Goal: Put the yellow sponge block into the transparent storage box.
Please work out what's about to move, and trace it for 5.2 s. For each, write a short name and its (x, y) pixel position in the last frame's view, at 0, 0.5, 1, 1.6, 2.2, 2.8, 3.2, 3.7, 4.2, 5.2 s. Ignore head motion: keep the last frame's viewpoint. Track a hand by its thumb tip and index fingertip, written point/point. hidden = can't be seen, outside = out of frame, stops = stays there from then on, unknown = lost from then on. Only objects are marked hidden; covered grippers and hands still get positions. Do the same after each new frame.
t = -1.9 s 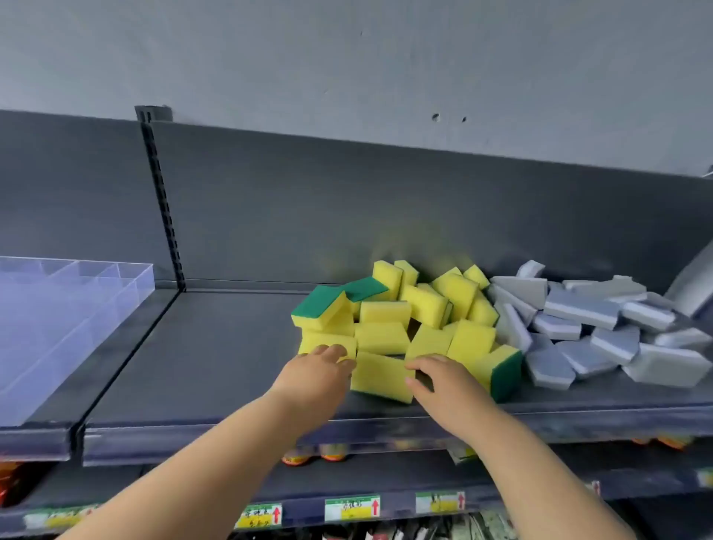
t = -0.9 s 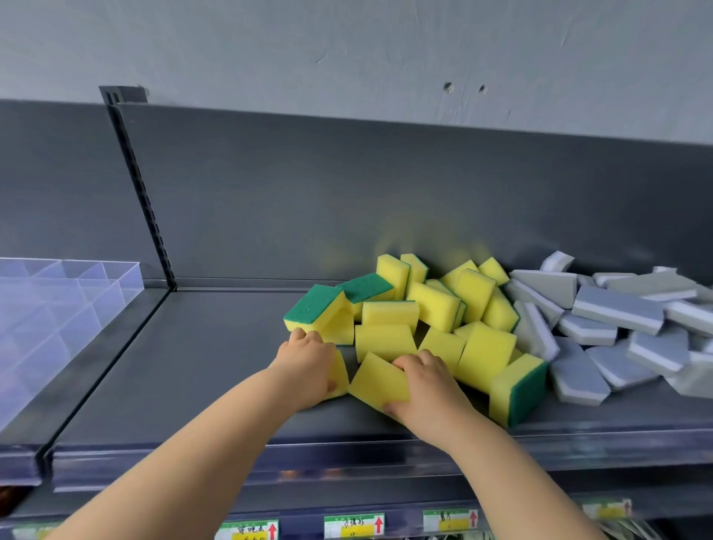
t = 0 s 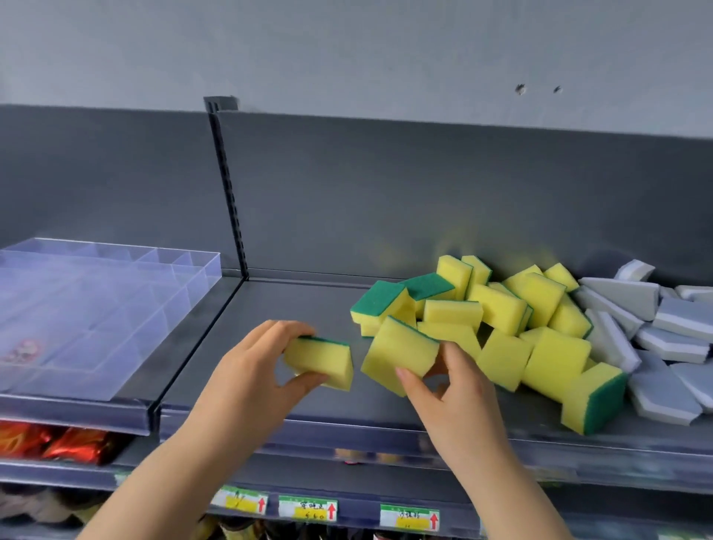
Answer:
yellow sponge with green pad: (400, 355) outside outside outside outside outside outside outside outside outside
yellow sponge with green pad: (320, 362) outside outside outside outside outside outside outside outside outside
left hand: (325, 379)/(318, 333) outside outside outside outside outside outside outside (1, 218)/(12, 200) (7, 256)/(9, 245)
right hand: (395, 369)/(416, 349) (6, 420)/outside outside outside (12, 209)/(20, 194) (24, 221)/(30, 206) (32, 232)/(44, 225) (46, 228)/(46, 230) (64, 225)/(52, 230) (48, 230)/(42, 227)

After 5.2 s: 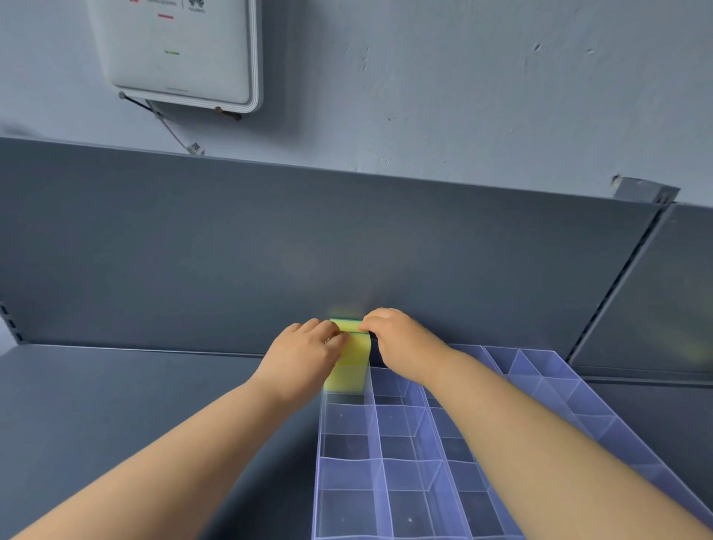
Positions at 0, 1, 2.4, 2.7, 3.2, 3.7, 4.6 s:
yellow sponge with green pad: (349, 361) (339, 350) stops
left hand: (324, 368)/(331, 355) outside outside outside outside outside outside
right hand: (387, 334)/(357, 325) outside outside outside outside outside outside

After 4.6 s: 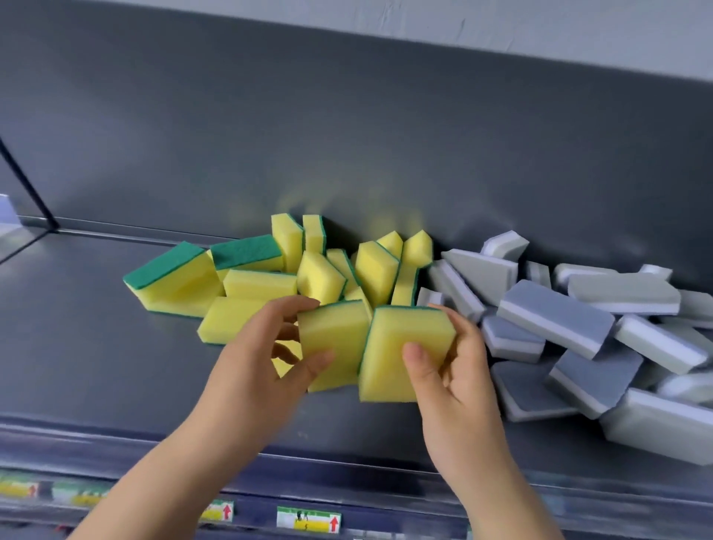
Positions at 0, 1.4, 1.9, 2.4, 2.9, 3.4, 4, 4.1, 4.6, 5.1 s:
yellow sponge with green pad: (403, 354) outside outside outside outside outside outside outside outside outside
yellow sponge with green pad: (333, 344) outside outside outside outside outside outside outside outside outside
left hand: (334, 355)/(323, 313) outside outside outside outside outside outside outside outside outside
right hand: (406, 339)/(422, 306) outside outside outside outside outside outside outside outside outside

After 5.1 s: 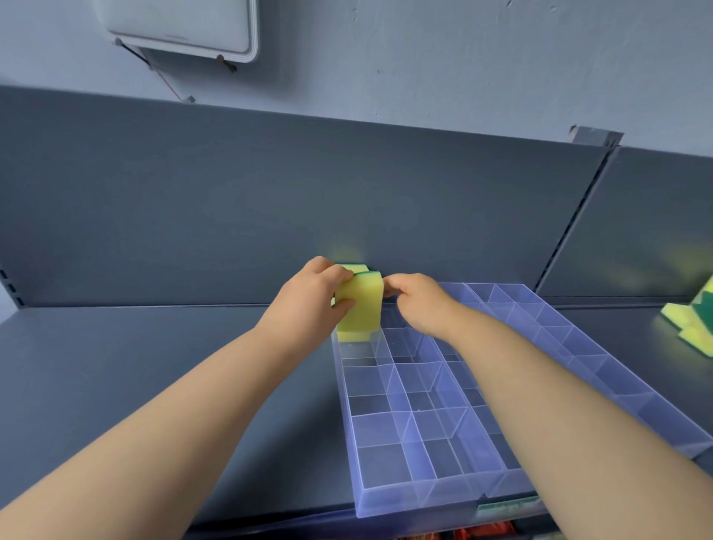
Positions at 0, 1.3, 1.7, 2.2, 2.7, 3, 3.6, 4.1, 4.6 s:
yellow sponge with green pad: (354, 336) (374, 286) (356, 291) (349, 299) stops
yellow sponge with green pad: (359, 302) (366, 315) (362, 326) (352, 320) stops
left hand: (353, 298)/(350, 270) (345, 303)/(352, 287) (358, 314)/(354, 291) (653, 446)/(645, 408) outside outside outside outside outside
right hand: (409, 299)/(371, 288) (393, 287)/(363, 284) (383, 301)/(360, 287) (671, 426)/(643, 378) outside outside outside outside outside

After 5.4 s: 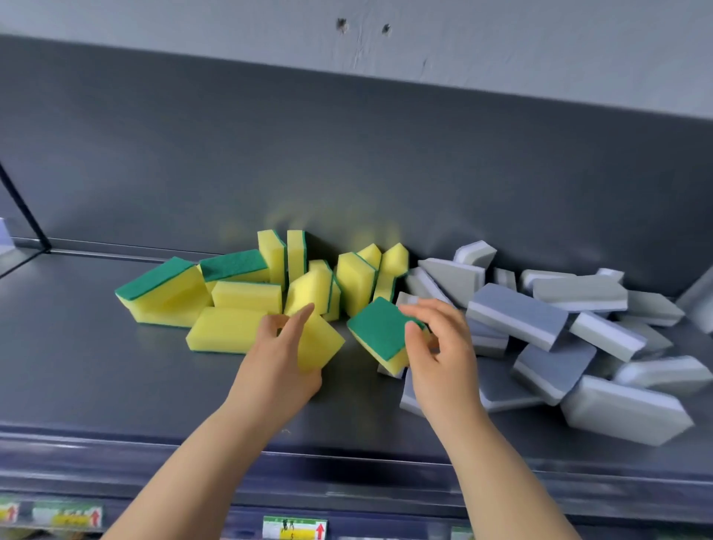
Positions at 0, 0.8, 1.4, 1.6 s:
yellow sponge with green pad: (385, 334) (382, 325) (190, 371) outside
yellow sponge with green pad: (315, 342) (312, 329) (67, 406) outside
left hand: (317, 364)/(311, 295) (315, 344)/(296, 304) (59, 438)/(41, 386) outside
right hand: (410, 323)/(398, 308) (388, 344)/(403, 318) (178, 394)/(204, 338) outside

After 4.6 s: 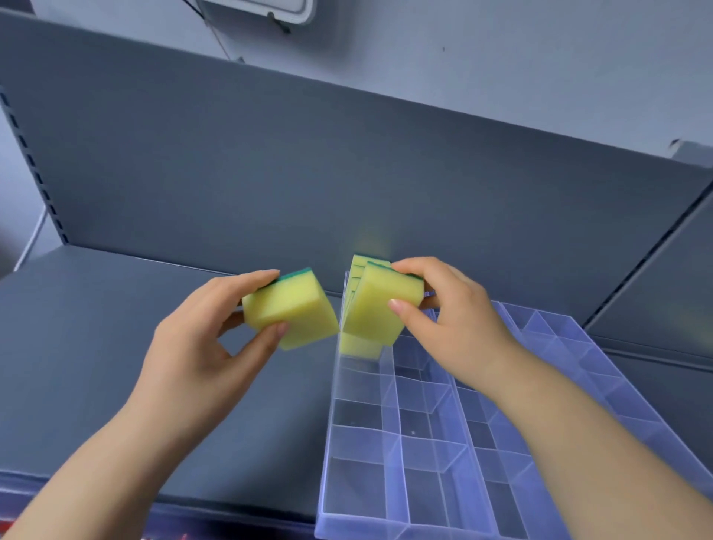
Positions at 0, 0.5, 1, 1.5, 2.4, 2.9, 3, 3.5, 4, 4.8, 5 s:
yellow sponge with green pad: (382, 303) (375, 315) (375, 316) (366, 333) (363, 359) (389, 300) (392, 302) (399, 326) (389, 326) (363, 320) (363, 320)
yellow sponge with green pad: (290, 308) (267, 302) (271, 313) (283, 312) (388, 317) (390, 342) (394, 343) (400, 366) (391, 374) (332, 354) (332, 354)
left hand: (281, 327)/(281, 274) (267, 325)/(264, 269) (277, 331)/(263, 277) (277, 331)/(269, 276) (355, 322)/(357, 273) (358, 337)/(382, 297) (362, 341)/(387, 303) (365, 341)/(394, 318) (362, 355)/(372, 326) (354, 369)/(361, 356) (387, 425)/(398, 397)
right hand: (391, 298)/(387, 267) (385, 302)/(379, 272) (388, 300)/(382, 272) (375, 333)/(377, 313) (404, 308)/(394, 325) (407, 282)/(385, 311) (410, 280)/(387, 316) (421, 280)/(380, 311) (402, 285)/(382, 321) (421, 364)/(417, 336) (473, 451)/(463, 410)

